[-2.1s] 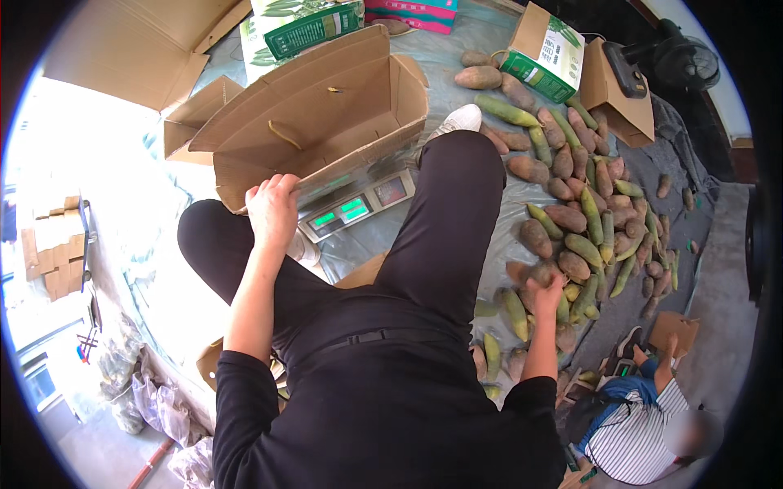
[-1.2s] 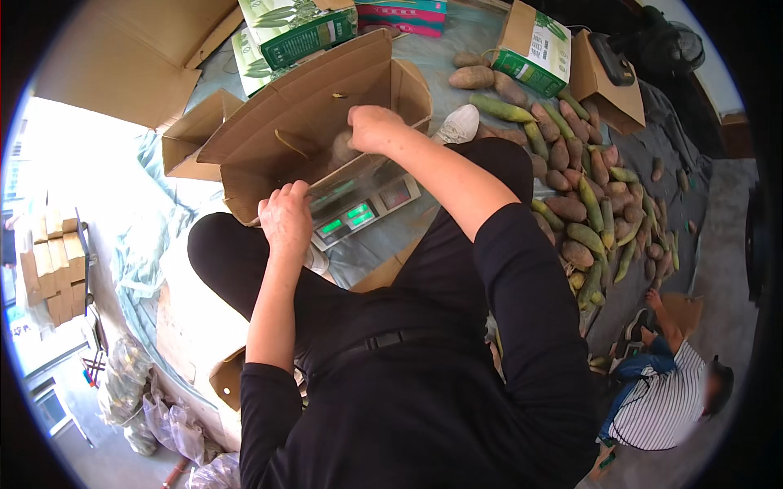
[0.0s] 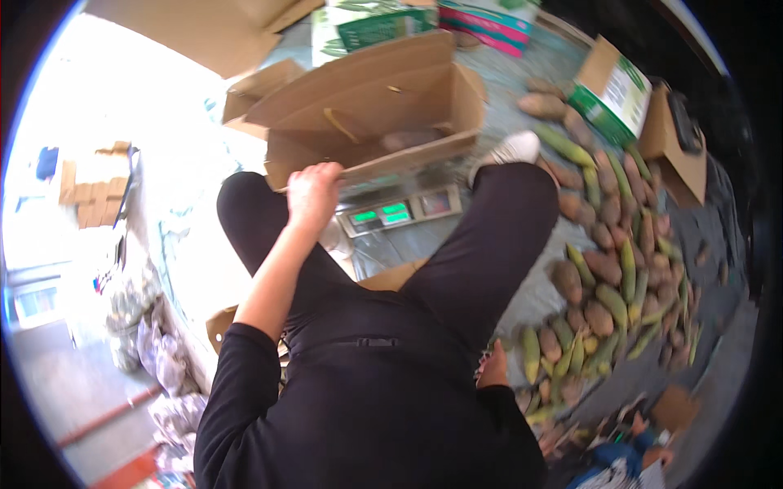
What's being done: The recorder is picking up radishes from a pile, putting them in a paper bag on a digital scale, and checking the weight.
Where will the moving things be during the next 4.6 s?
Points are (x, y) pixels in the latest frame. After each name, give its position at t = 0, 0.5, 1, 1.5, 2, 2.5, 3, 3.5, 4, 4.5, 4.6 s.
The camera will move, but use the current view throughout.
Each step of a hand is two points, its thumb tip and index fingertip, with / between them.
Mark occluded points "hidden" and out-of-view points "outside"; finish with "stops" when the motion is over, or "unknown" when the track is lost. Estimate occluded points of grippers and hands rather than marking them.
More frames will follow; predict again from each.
dull green radish: hidden hidden (573, 197) (253, 99) (317, 151) hidden hidden hidden hidden hidden hidden
plump green radish: (530, 352) (530, 352) (530, 352) (530, 352) (530, 352) (530, 352) (530, 352) (532, 363) (511, 369) (525, 327) (533, 316)
right hand: (497, 341)/(490, 347) (497, 314)/(496, 310) (577, 219)/(600, 199) (389, 119)/(382, 65) (353, 157)/(349, 132) (544, 135)/(547, 118) (512, 315)/(520, 312) (522, 333)/(529, 327) (504, 348)/(506, 343) (517, 331)/(533, 323) (527, 318)/(544, 309)

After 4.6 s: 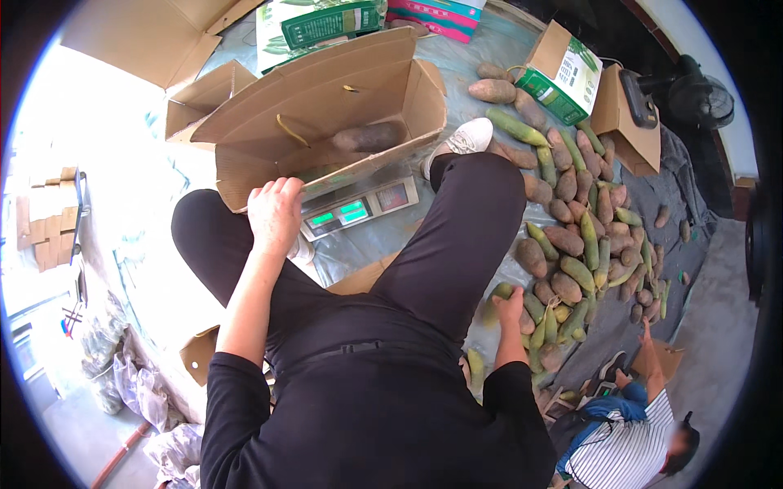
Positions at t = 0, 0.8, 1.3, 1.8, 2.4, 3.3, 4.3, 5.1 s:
plump green radish: (502, 295) (410, 78) (359, 120) (330, 146) stops
thick reddish-brown radish: (530, 258) (530, 258) (530, 258) (530, 258) (527, 253) (507, 279) (504, 103) (382, 150)
left hand: (300, 195)/(299, 190) (302, 192)/(299, 187) (296, 191)/(296, 183) (295, 189)/(293, 182) (284, 191)/(282, 182) (291, 196)/(291, 188) (301, 205)/(305, 197) (299, 195)/(299, 186)
right hand: (496, 298)/(511, 287) (405, 102)/(425, 47) (299, 160)/(305, 118) (542, 196)/(550, 189) (524, 263)/(541, 246) (508, 286)/(512, 271) (508, 126)/(530, 75) (521, 205)/(526, 200)

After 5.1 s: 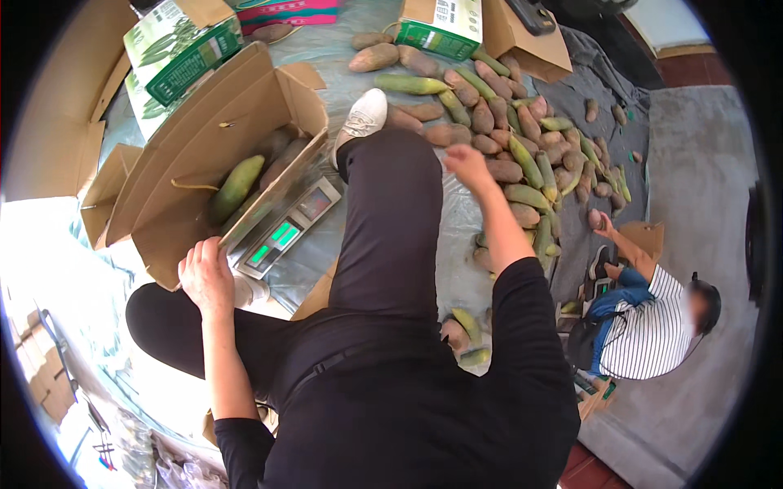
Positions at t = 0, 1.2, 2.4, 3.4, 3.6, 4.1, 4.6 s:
tan-brown radish: (448, 134) (441, 140) hidden (232, 143) (215, 201) hidden hidden
right hand: (441, 158)/(444, 151) (454, 144)/(452, 128) (425, 195)/(440, 181) (259, 167)/(246, 112) (231, 196)/(223, 179) (213, 196)/(203, 169) (463, 207)/(463, 200)

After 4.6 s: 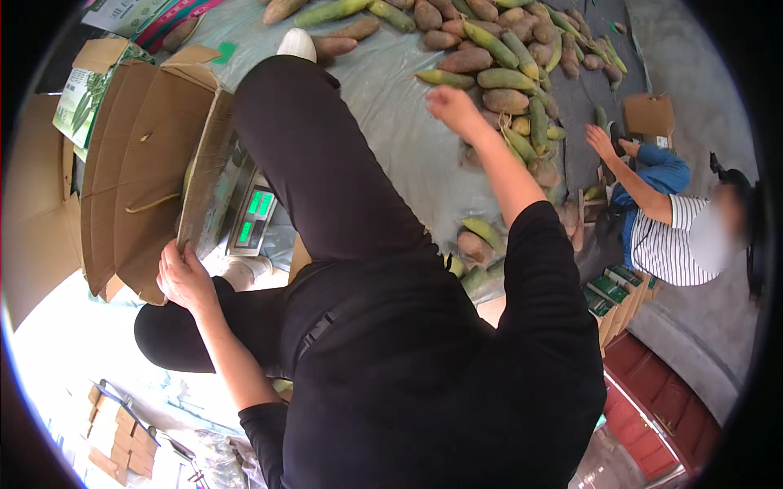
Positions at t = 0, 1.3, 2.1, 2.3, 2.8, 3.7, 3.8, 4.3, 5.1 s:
long green radish: (483, 232) hidden (431, 135) (365, 27) (164, 135) (188, 139) stops
green radish: (477, 279) (477, 279) hidden hidden hidden hidden hidden hidden (410, 112)
right hand: (428, 108)/(428, 102) (475, 228)/(476, 226) (465, 128)/(459, 115) (451, 23)/(448, 2) (243, 20)/outside (457, 249)/(455, 237) (458, 251)/(457, 240) (455, 247)/(455, 238) (420, 108)/(428, 88)

